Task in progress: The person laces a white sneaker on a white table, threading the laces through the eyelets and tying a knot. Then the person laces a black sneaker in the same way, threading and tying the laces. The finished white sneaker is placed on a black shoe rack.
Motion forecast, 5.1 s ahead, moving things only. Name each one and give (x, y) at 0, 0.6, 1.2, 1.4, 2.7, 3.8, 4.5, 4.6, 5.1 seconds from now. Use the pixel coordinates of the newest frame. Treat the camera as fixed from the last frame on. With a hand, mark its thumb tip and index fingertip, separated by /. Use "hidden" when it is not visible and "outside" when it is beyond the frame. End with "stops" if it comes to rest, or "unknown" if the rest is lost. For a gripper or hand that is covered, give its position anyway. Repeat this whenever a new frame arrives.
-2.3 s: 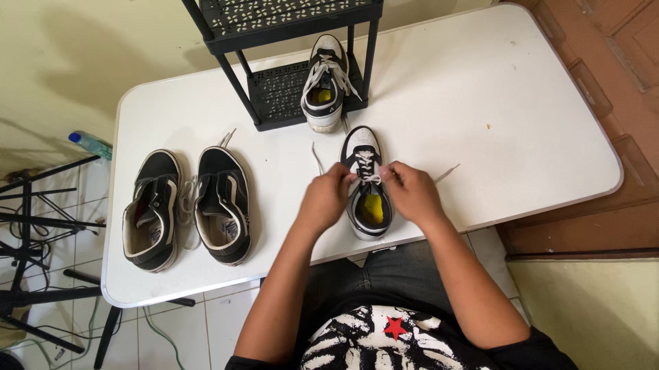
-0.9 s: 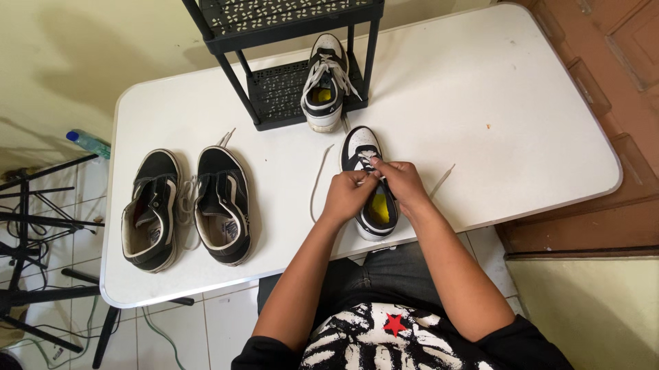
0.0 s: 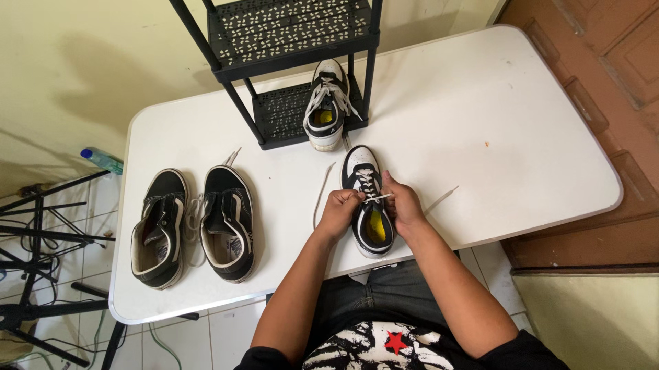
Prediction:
left hand: (363, 193)/(355, 210) (362, 194)/(353, 209) (360, 193)/(349, 210) (364, 195)/(347, 211) (359, 196)/(345, 210) (350, 188)/(349, 201) (369, 213)/(359, 207) (363, 208)/(358, 206) (357, 200)/(353, 201)
right hand: (387, 170)/(394, 194) (380, 190)/(388, 197) (377, 196)/(392, 202) (378, 196)/(388, 203) (379, 197)/(389, 203) (396, 180)/(396, 190) (398, 174)/(390, 187) (402, 174)/(396, 184) (377, 202)/(385, 192)

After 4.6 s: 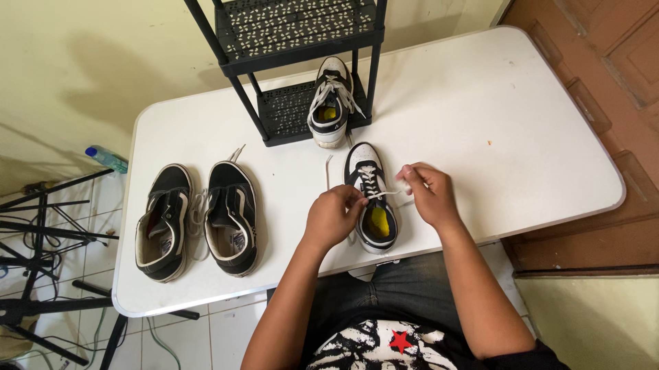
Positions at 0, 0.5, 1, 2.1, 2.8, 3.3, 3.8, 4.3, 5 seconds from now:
white and black sneaker: (372, 198) (369, 196) (369, 198) (366, 188) stops
white shoelace of the white sneaker: (375, 193) (371, 192) (370, 188) (367, 176) (368, 178) stops
left hand: (366, 203)/(360, 201) (360, 195)/(356, 196) (360, 182)/(360, 193) (362, 173)/(344, 188) (356, 175)/(343, 190) (348, 171)/(345, 188) (349, 173)/(342, 191) (354, 177)/(340, 193) (356, 183)/(341, 193)
right hand: (405, 170)/(399, 180) (380, 197)/(387, 187) (384, 181)/(387, 186) (373, 173)/(375, 189) (381, 171)/(376, 176) (382, 170)/(375, 174) (377, 176)/(381, 183) (382, 168)/(388, 181) (381, 177)/(390, 189)

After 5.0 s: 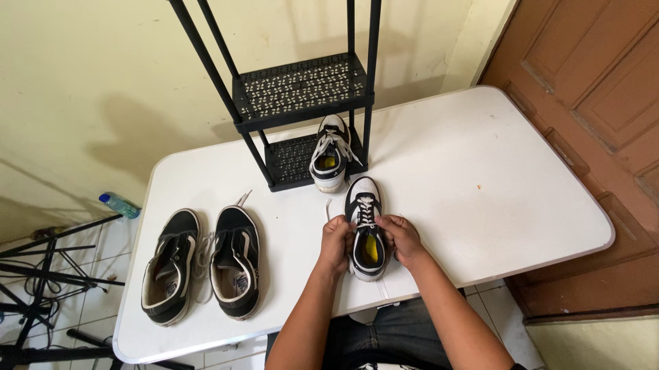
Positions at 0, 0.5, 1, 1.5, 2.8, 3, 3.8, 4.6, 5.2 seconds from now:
white shoelace of the white sneaker: (367, 222) (366, 221) (365, 222) (365, 222) (365, 219) (363, 216) (362, 205) stops
left hand: (354, 224)/(340, 233) (354, 224)/(342, 233) (351, 223)/(338, 232) (351, 222)/(339, 231) (340, 217)/(348, 221) (339, 210)/(349, 219) (350, 203)/(361, 203) (352, 203)/(361, 197) (357, 208)/(351, 202)
right hand: (378, 218)/(387, 229) (378, 217)/(386, 229) (378, 217)/(390, 226) (381, 219)/(392, 226) (389, 209)/(380, 217) (385, 210)/(372, 219) (376, 207)/(363, 209) (367, 209)/(354, 196) (367, 212)/(371, 206)

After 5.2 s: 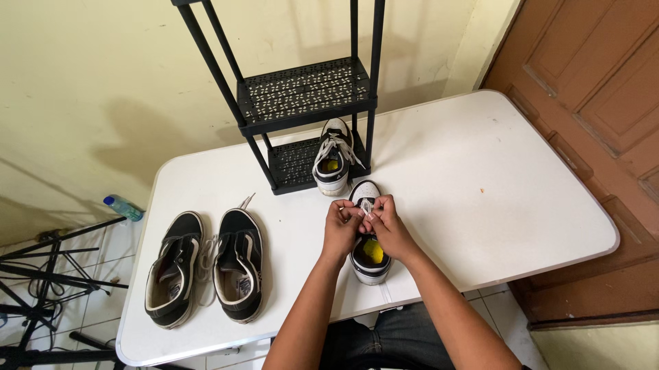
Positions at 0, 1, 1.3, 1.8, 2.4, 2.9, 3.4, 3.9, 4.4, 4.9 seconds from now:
white shoelace of the white sneaker: (364, 209) (363, 210) (365, 212) (365, 213) (369, 215) (368, 217) (366, 217) (371, 218) (371, 222) (369, 226)
left hand: (359, 212)/(354, 206) (362, 212)/(367, 212) (363, 215)/(368, 214) (365, 213)/(368, 210) (368, 220)/(371, 216) (366, 224)/(369, 215) (361, 224)/(366, 213) (368, 229)/(373, 218) (362, 228)/(364, 222) (344, 227)/(347, 225)
right hand: (370, 216)/(374, 210) (364, 218)/(363, 186) (375, 208)/(363, 201) (370, 223)/(367, 208) (371, 221)/(369, 218) (372, 220)/(370, 215) (375, 217)/(370, 211) (381, 217)/(380, 206) (382, 217)/(387, 211) (399, 217)/(409, 215)

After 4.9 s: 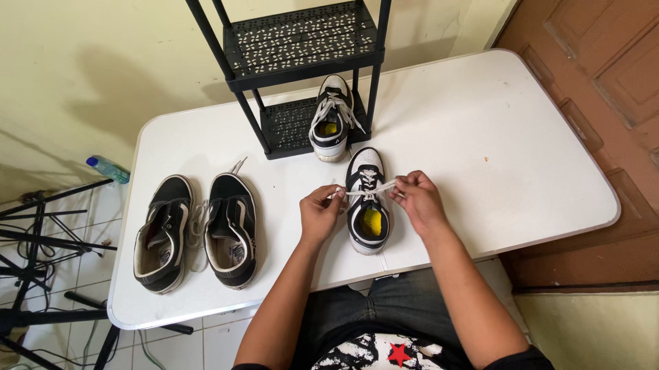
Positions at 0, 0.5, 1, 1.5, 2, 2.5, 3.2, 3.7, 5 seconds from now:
white and black sneaker: (368, 201) (368, 200) (367, 199) (359, 190) (325, 181) (280, 142) (292, 138) (300, 126) (302, 116)
white and black sneaker: (332, 119) (332, 119) (332, 119) (332, 119) (332, 119) (332, 119) (323, 101) (336, 107) (339, 111)
white shoelace of the white sneaker: (368, 192) (369, 195) (366, 194) (355, 193) (325, 183) (286, 148) (291, 138) (300, 123) (301, 100)
left hand: (342, 193)/(345, 190) (335, 196)/(334, 193) (351, 202)/(337, 191) (356, 227)/(348, 189) (322, 219)/(301, 181) (282, 184)/(260, 148) (284, 165)/(275, 142) (288, 146)/(283, 133) (300, 123)/(292, 112)
right hand: (400, 183)/(411, 182) (413, 198)/(427, 199) (387, 203)/(387, 191) (369, 214)/(376, 183) (337, 218)/(345, 175) (297, 174)/(303, 140) (314, 140)/(308, 117) (333, 139)/(328, 120) (335, 141)/(335, 122)

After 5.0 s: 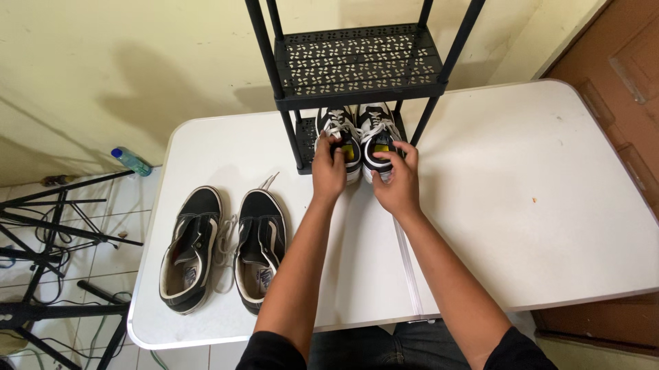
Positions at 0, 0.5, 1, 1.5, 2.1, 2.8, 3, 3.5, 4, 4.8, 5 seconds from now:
black sneaker with white stripe: (259, 247) (259, 247) (259, 247) (275, 251) (415, 253) (422, 237) (432, 227) (414, 228) (414, 239) (406, 235) (406, 235)
left hand: (337, 150)/(330, 137) (329, 186)/(301, 162) (243, 231)/(238, 214) (252, 263)/(246, 245) (405, 260)/(400, 236) (384, 234)/(402, 205) (381, 242)/(392, 225) (442, 306)/(431, 270) (392, 279)/(383, 245) (242, 270)/(237, 268) (247, 272)/(240, 276)
right hand: (374, 174)/(378, 155) (356, 186)/(364, 178) (273, 247)/(282, 220) (287, 264)/(290, 249) (434, 259)/(437, 244) (426, 278)/(430, 239) (455, 252)/(447, 226) (423, 229)/(438, 211) (413, 244)/(434, 218) (280, 266)/(266, 257) (271, 273)/(254, 260)

